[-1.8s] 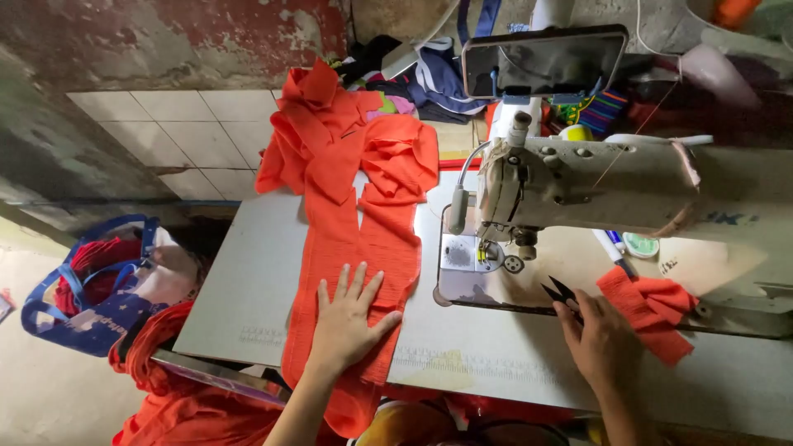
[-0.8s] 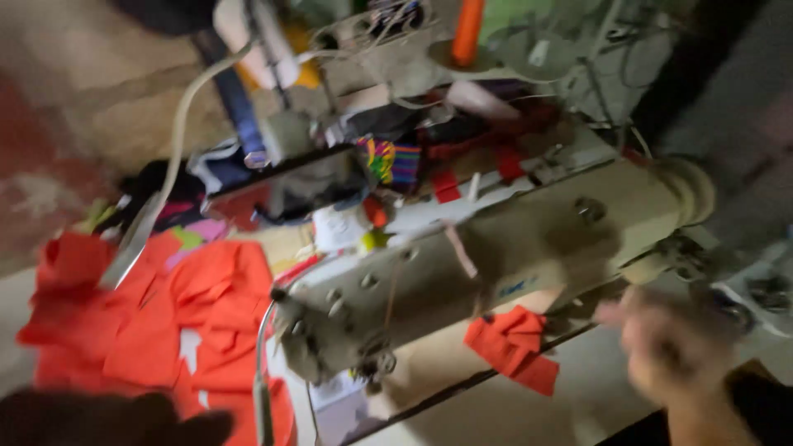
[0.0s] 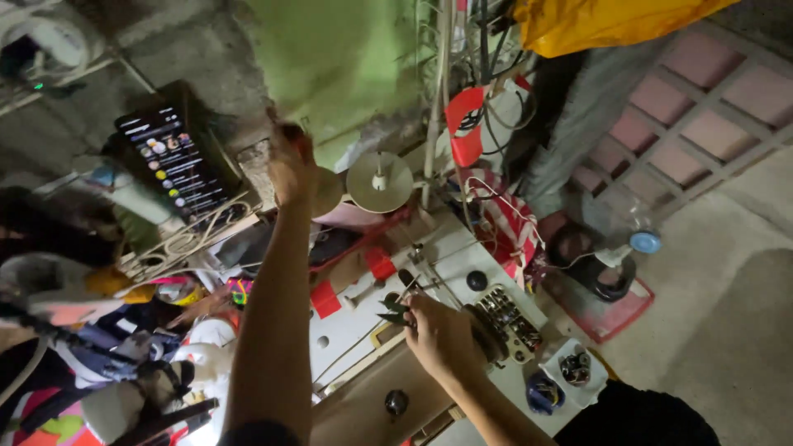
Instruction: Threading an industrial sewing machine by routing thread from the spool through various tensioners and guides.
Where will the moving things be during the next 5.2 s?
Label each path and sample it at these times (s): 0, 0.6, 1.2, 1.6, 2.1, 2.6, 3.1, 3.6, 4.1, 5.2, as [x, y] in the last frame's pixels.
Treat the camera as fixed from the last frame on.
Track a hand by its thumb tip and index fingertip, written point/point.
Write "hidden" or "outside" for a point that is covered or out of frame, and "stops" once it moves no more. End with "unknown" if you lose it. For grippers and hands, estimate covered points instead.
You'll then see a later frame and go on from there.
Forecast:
black thread snips: [399, 313] [402, 316] [408, 178] [365, 184] hidden hidden hidden hidden hidden hidden
orange thread spool: [294, 136] [383, 165] [377, 169] stops
orange thread strand: hidden hidden [355, 195] [346, 202] [346, 205] [351, 136] [358, 24] outside outside outside
left hand: [308, 136]/[277, 123] [386, 165]/[379, 146] [357, 195]/[363, 190] [345, 200]/[353, 197] [354, 211]/[353, 207] [360, 188]/[362, 180] [351, 13]/[354, 7] outside [289, 3]/outside [292, 18]/[301, 3]
right hand: [410, 316]/[404, 304] [407, 324]/[404, 306] [386, 180]/[398, 186] [351, 196]/[393, 203] unknown

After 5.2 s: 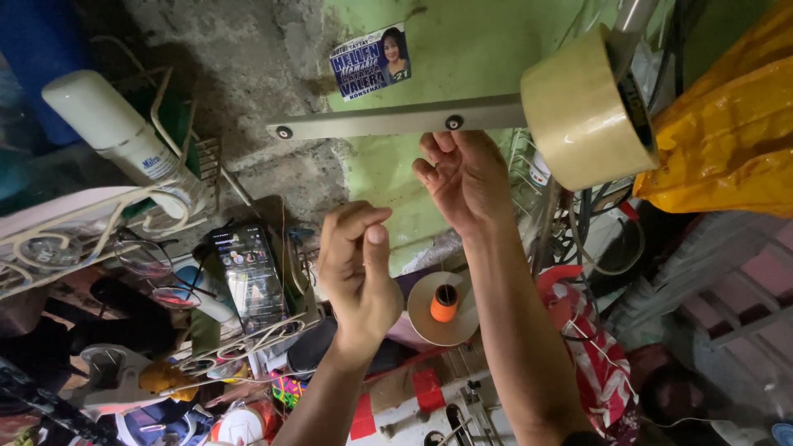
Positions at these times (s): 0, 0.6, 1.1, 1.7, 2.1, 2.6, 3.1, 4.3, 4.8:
left hand: [373, 223]/[386, 205] [447, 135]/[433, 108] [448, 162]/[436, 135] [431, 151]/[432, 141] [319, 187]/[377, 148] [320, 191]/[380, 165] [368, 158]/[387, 133] [440, 155]/[430, 130] [436, 152]/[442, 142]
right hand: [456, 121]/[455, 148] [456, 122]/[440, 131] [457, 152]/[449, 158] [454, 145]/[445, 151] [456, 126]/[455, 148] [457, 125]/[459, 150] [460, 119]/[459, 148] [450, 144]/[447, 156] [444, 153]/[435, 153]

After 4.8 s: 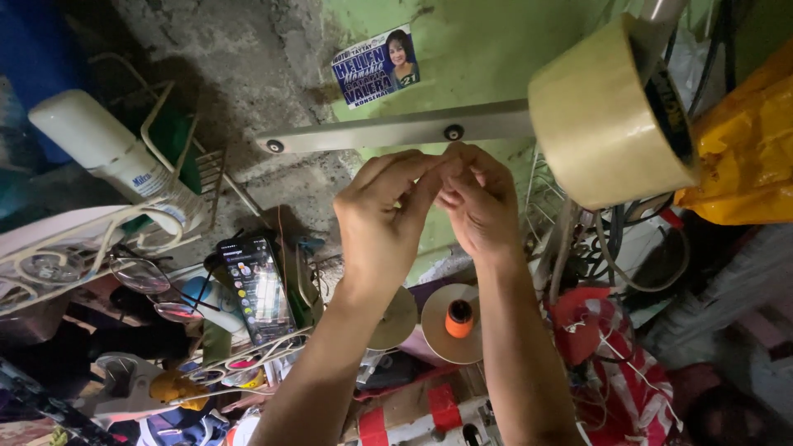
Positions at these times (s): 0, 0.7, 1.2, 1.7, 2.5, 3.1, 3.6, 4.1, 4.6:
left hand: [434, 166]/[439, 156] [429, 157]/[437, 148] [331, 197]/[401, 189] [315, 202]/[392, 194] [433, 141]/[415, 124] [423, 173]/[410, 153] [427, 173]/[417, 152] [434, 159]/[443, 155] [439, 153]/[449, 147]
right hand: [448, 165]/[439, 164] [444, 152]/[448, 160] [447, 137]/[457, 158] [450, 133]/[458, 155] [452, 141]/[447, 160] [455, 144]/[465, 177] [450, 146]/[466, 180] [434, 172]/[430, 162] [445, 158]/[436, 150]

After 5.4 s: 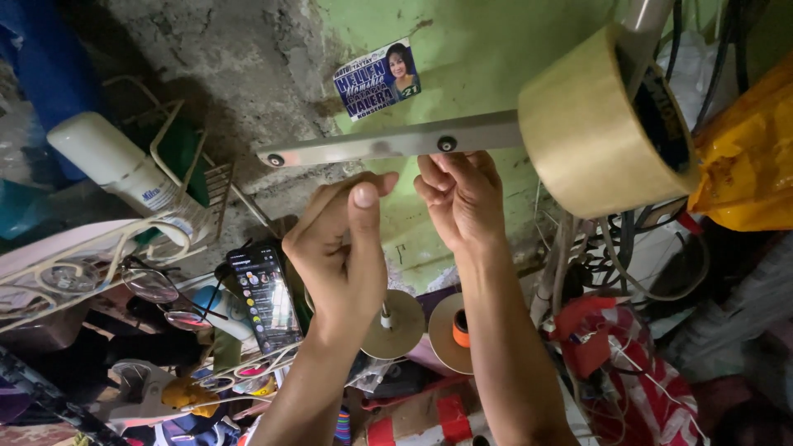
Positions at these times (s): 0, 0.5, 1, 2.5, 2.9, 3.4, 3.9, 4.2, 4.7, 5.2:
orange thread strand: [440, 156] [442, 156] [445, 156] [440, 156] [442, 157] [448, 219] [442, 220] [436, 208] [440, 205] [447, 178]
left hand: [360, 183]/[398, 182] [402, 172]/[387, 146] [438, 153]/[431, 130] [425, 176]/[417, 168] [420, 180]/[408, 168] [444, 230]/[455, 220] [427, 235]/[434, 237] [403, 208]/[389, 225] [408, 190]/[397, 219] [430, 171]/[416, 173]
right hand: [434, 153]/[451, 164] [438, 151]/[454, 172] [442, 158]/[473, 183] [441, 147]/[469, 170] [447, 149]/[458, 174] [463, 207]/[452, 219] [500, 238]/[483, 235] [450, 228]/[430, 227] [440, 221]/[435, 216] [460, 188]/[447, 187]

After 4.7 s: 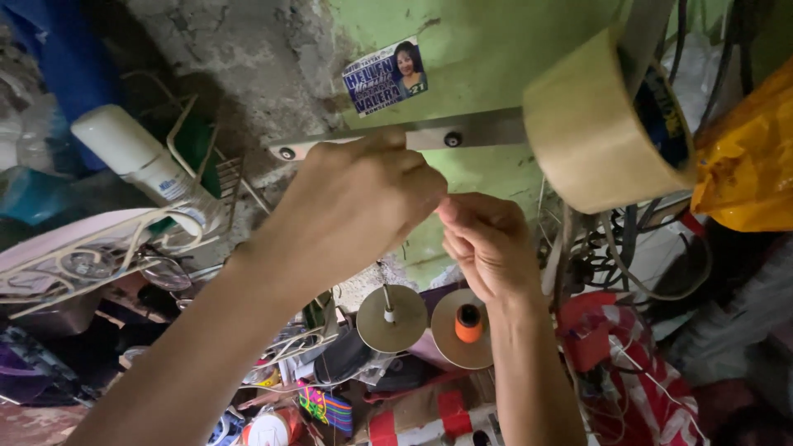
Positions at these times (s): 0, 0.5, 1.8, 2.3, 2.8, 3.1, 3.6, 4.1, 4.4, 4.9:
orange thread strand: [446, 198] [454, 172] [454, 151] [451, 151] [460, 145] [468, 274] outside outside [407, 397] [415, 392]
left hand: [416, 184]/[406, 210] [438, 166]/[425, 167] [386, 156]/[368, 199] [436, 147]/[433, 125] [432, 134]/[450, 137] [405, 281]/[418, 284] outside outside/[458, 442] [398, 419]/outside [405, 425]/[418, 438]
right hand: [446, 214]/[442, 209] [466, 182]/[453, 182] [454, 146]/[456, 161] [457, 145]/[452, 159] [452, 153]/[466, 164] [480, 256]/[476, 227] [511, 433]/outside outside [501, 428]/[506, 422] [470, 411]/[501, 427]

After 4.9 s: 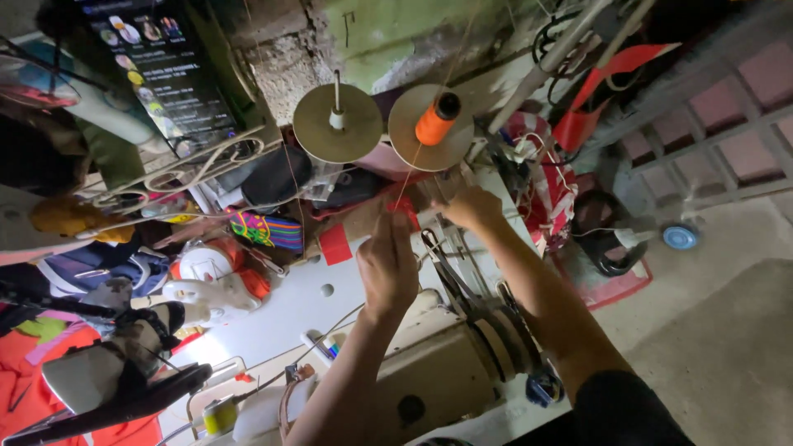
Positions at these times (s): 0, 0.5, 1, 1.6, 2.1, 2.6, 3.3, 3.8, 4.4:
orange thread strand: [404, 188] [412, 189] [416, 187] [399, 191] [429, 246] [431, 261] [433, 252] [445, 228] [458, 225]
left hand: [397, 222]/[409, 233] [406, 222]/[416, 235] [408, 222]/[418, 235] [393, 216]/[408, 220] [414, 232]/[436, 247] [437, 266]/[441, 275] [423, 261]/[431, 273] [436, 248]/[438, 254] [436, 230]/[434, 226]
right hand: [431, 210]/[457, 219] [452, 196]/[460, 208] [434, 216]/[440, 184] [437, 199]/[436, 207] [456, 290]/[458, 293] [447, 278]/[407, 254] [472, 290]/[451, 235] [451, 240]/[446, 233] [494, 224]/[485, 220]

